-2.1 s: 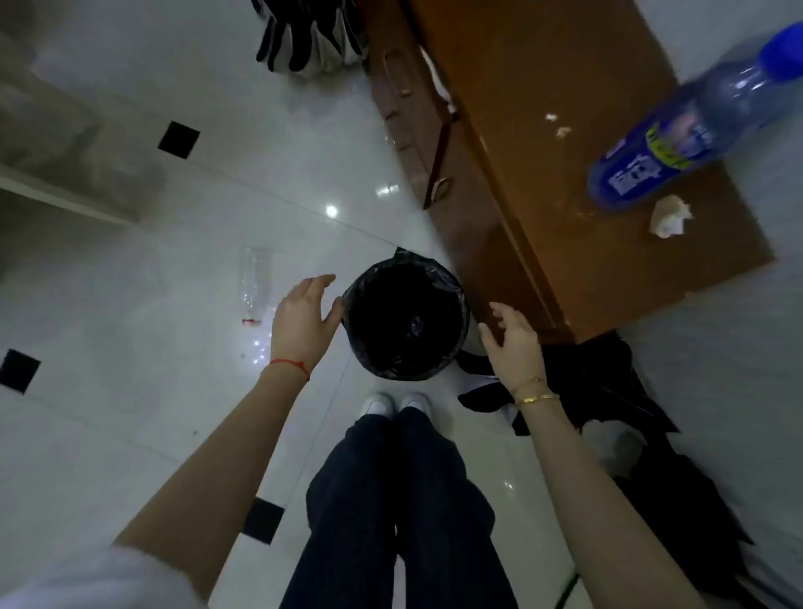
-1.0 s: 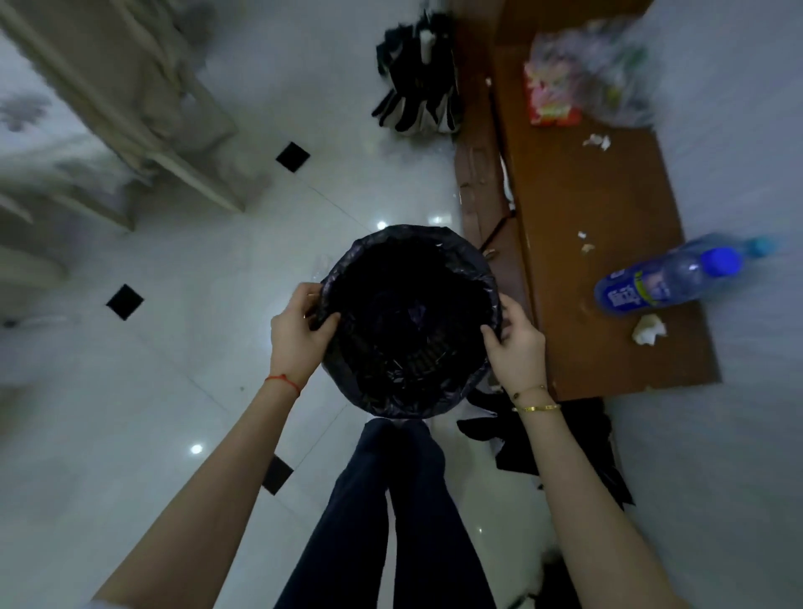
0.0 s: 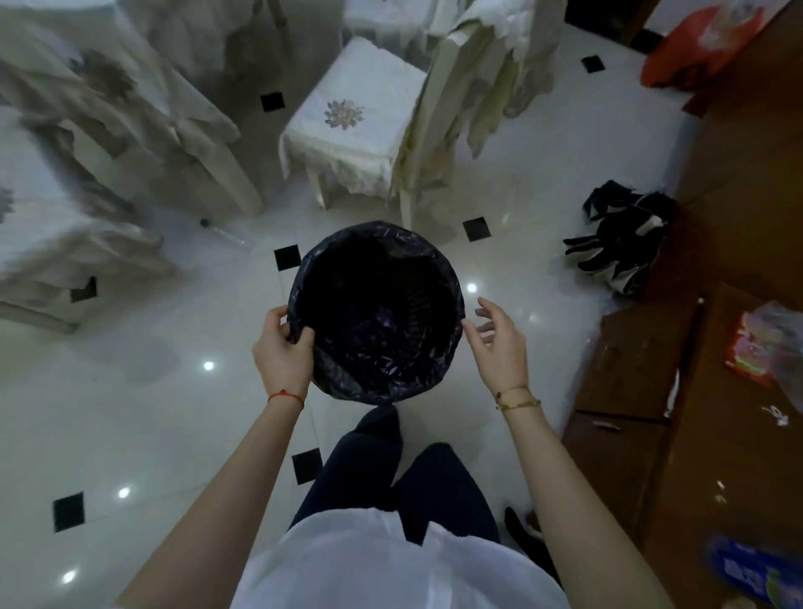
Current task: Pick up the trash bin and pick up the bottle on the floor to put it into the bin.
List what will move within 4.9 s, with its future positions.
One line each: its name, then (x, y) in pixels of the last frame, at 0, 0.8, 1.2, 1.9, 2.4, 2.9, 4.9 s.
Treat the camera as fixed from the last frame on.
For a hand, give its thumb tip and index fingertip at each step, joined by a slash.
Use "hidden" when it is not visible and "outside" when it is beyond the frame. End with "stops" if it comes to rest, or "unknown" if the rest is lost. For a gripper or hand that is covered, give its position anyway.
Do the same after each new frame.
trash bin with black liner: (376, 313) (369, 283) (375, 282) (358, 267) (329, 222) (158, 212) (159, 242)
clear bottle with red neck ring: (434, 344) (434, 344) (435, 338) (450, 254) (307, 190) (154, 236) (159, 250)
left hand: (306, 328)/(301, 313) (339, 298)/(336, 291) (344, 299)/(340, 292) (315, 284)/(308, 274) (262, 250)/(253, 231) (88, 259)/(74, 241) (138, 270)/(126, 263)
right hand: (466, 322)/(480, 300) (431, 335)/(432, 319) (437, 350)/(427, 331) (439, 263)/(456, 242) (302, 211)/(310, 173) (165, 221)/(171, 187) (219, 224)/(223, 224)

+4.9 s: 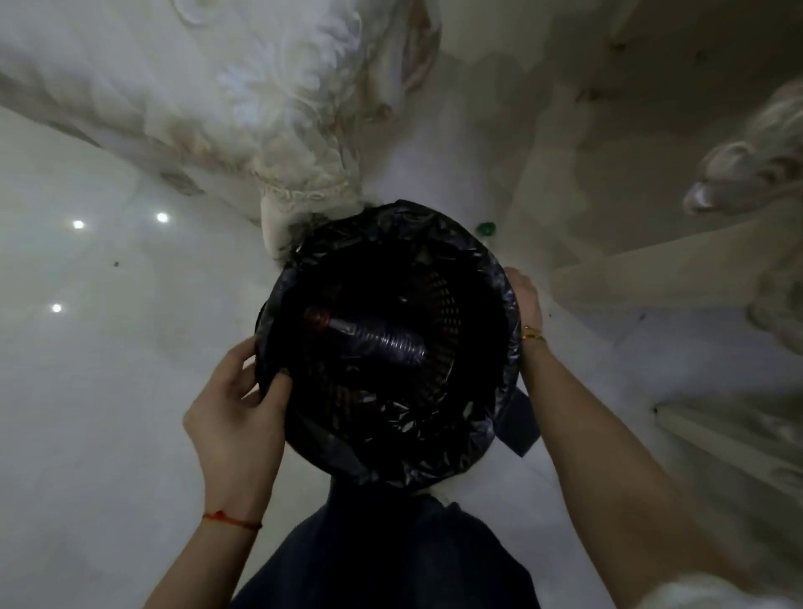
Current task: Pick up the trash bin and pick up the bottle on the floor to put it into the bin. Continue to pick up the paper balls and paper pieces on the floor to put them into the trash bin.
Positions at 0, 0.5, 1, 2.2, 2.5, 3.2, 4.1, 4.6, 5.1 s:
clear bottle with red neck ring: (373, 338) (375, 360) hidden hidden hidden hidden hidden hidden hidden
clear bottle with green cap: (499, 261) (531, 263) hidden hidden hidden hidden hidden hidden hidden
right hand: (499, 282)/(502, 275) (520, 306)/(560, 270) unknown

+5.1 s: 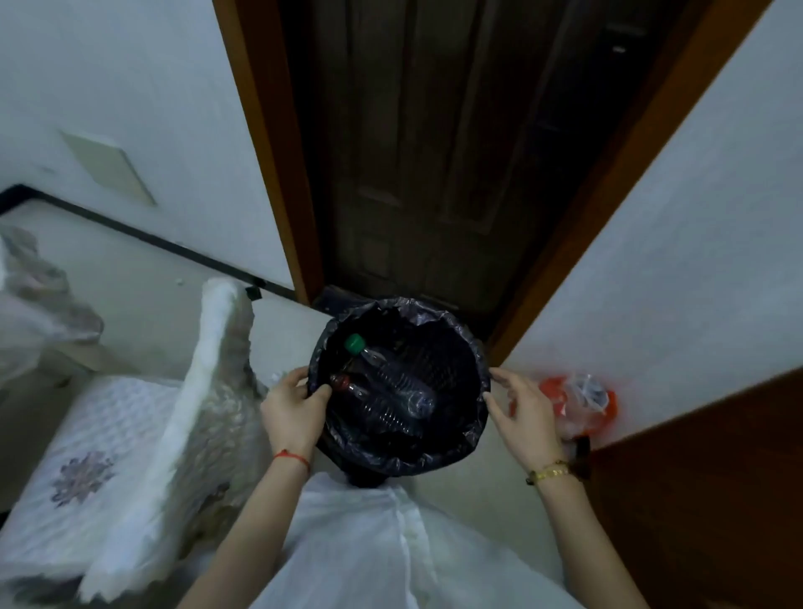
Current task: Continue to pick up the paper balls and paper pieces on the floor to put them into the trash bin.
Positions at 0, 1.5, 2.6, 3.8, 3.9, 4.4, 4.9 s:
trash bin with black liner: (399, 387) (186, 201) (53, 170) (105, 282) (102, 276) (107, 214) (122, 198)
clear bottle with red neck ring: (376, 406) (191, 213) (59, 176) (107, 286) (103, 280) (101, 223) (118, 206)
clear bottle with green cap: (395, 378) (179, 199) (47, 169) (98, 282) (94, 276) (96, 217) (112, 199)
small white paper ball: (178, 281) (178, 281) hidden (164, 269) (148, 254) (104, 212) (128, 202)
left hand: (325, 390)/(321, 374) (159, 224)/(143, 229) (29, 183)/(12, 192) (94, 297)/(82, 302) (91, 292)/(78, 295) (90, 231)/(79, 237) (107, 215)/(95, 222)
right hand: (487, 394)/(489, 372) (224, 153)/(214, 147) (95, 141)/(89, 138) (156, 266)/(154, 264) (140, 251)/(138, 249) (94, 202)/(86, 199) (113, 179)/(106, 176)

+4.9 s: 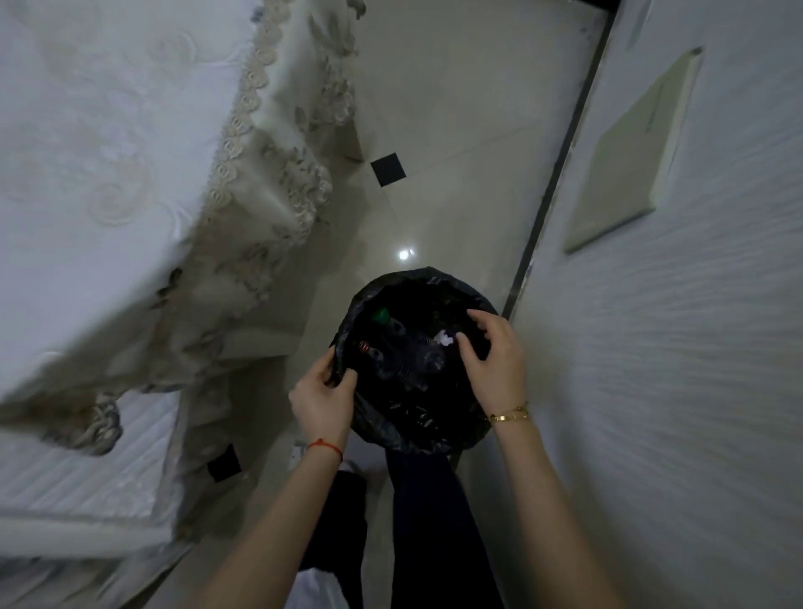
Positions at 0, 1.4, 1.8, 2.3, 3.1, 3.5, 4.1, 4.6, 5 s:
trash bin with black liner: (418, 360) outside outside (241, 584) (236, 572) outside outside (318, 459) (321, 379)
clear bottle with red neck ring: (389, 365) outside outside (227, 597) (225, 583) outside outside (299, 475) (308, 388)
clear bottle with green cap: (412, 342) outside outside (230, 575) (227, 562) outside outside (308, 448) (312, 367)
small white paper ball: (443, 339) outside outside (243, 571) (241, 557) outside hidden hidden hidden
white printed paper slip: (296, 456) (296, 456) (296, 456) (313, 459) (310, 448) (288, 507) (330, 570) (349, 431) (342, 364)
left hand: (350, 368)/(339, 343) outside outside outside/(187, 605) (199, 604)/(182, 596) outside outside (255, 485)/(237, 466) (275, 406)/(261, 393)
right hand: (461, 334)/(469, 311) outside (294, 564)/(297, 544) (300, 486)/(303, 467) (312, 471)/(314, 476) (283, 560)/(282, 557) outside/(330, 575) (393, 420)/(401, 399) (382, 328)/(385, 315)

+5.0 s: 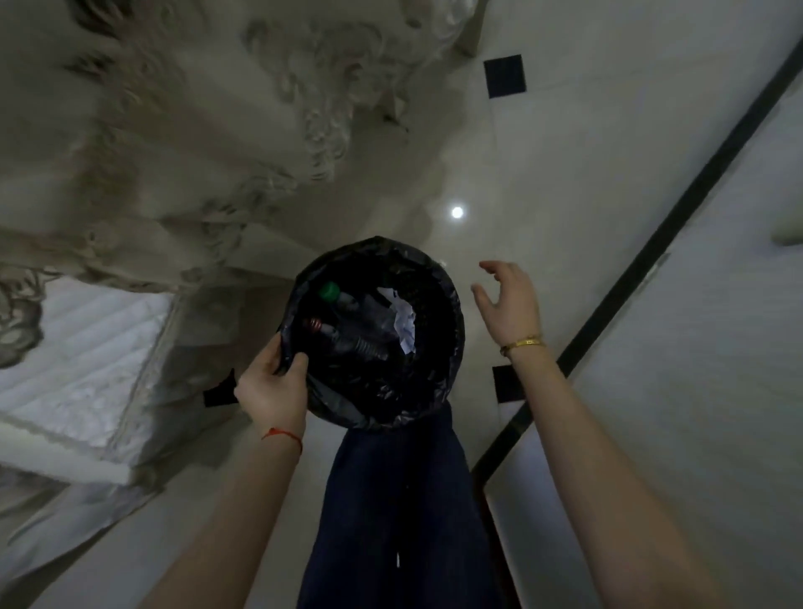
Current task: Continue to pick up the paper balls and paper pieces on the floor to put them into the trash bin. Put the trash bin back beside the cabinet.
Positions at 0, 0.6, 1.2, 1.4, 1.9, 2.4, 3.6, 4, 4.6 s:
trash bin with black liner: (373, 333) (349, 315) (358, 303) (379, 305) (467, 386) hidden hidden hidden hidden
clear bottle with red neck ring: (351, 342) (335, 321) (345, 310) (362, 314) (411, 384) hidden hidden hidden hidden
clear bottle with green cap: (364, 313) (340, 300) (351, 287) (371, 289) (448, 341) hidden hidden hidden hidden
white printed paper slip: (400, 319) (369, 304) (381, 294) (404, 296) (515, 337) outside hidden hidden hidden
small white paper ball: (442, 261) (442, 261) (443, 266) (458, 255) (497, 371) outside hidden hidden hidden
left hand: (301, 354)/(286, 330) (297, 338)/(283, 323) (305, 324)/(291, 307) (320, 322)/(307, 300) (340, 371)/(325, 328) outside unknown
right hand: (475, 285)/(483, 266) (434, 275)/(436, 257) (438, 269)/(439, 261) (455, 259)/(457, 249) (505, 360)/(520, 319) outside unknown

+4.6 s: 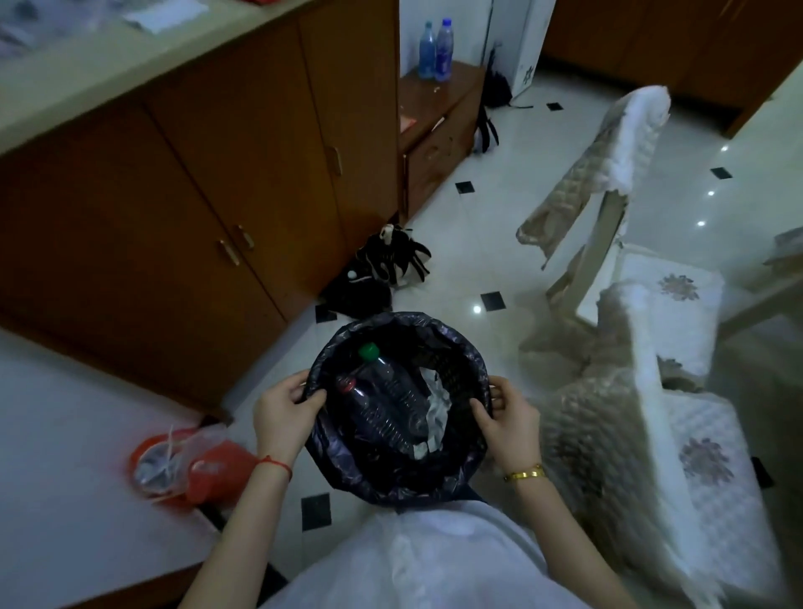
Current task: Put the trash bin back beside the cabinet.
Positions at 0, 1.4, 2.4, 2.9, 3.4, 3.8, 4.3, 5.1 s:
trash bin with black liner: (397, 409) (497, 119) (490, 137) (480, 174) stops
clear bottle with red neck ring: (374, 413) (500, 65) (491, 96) (481, 143) (481, 146) (481, 146) (481, 146) hidden
clear bottle with green cap: (397, 387) (513, 57) (495, 90) (484, 137) (484, 142) (484, 142) (484, 142) hidden
white printed paper slip: (435, 406) (524, 93) (506, 110) (493, 153) stops
small white paper ball: (420, 450) (519, 75) (508, 96) (495, 143) (494, 145) hidden hidden hidden
left hand: (324, 391)/(318, 371) (480, 52)/(478, 47) (477, 94)/(470, 95) (470, 141)/(463, 141) (469, 140)/(458, 139) (485, 88)/(483, 84) (510, 9)/(511, 5) outside
right hand: (473, 400)/(482, 384) (549, 66)/(555, 63) (520, 90)/(521, 87) (506, 137)/(506, 135) (504, 137)/(507, 136) (534, 91)/(535, 88) (570, 14)/(571, 14) (614, 13)/(621, 10)

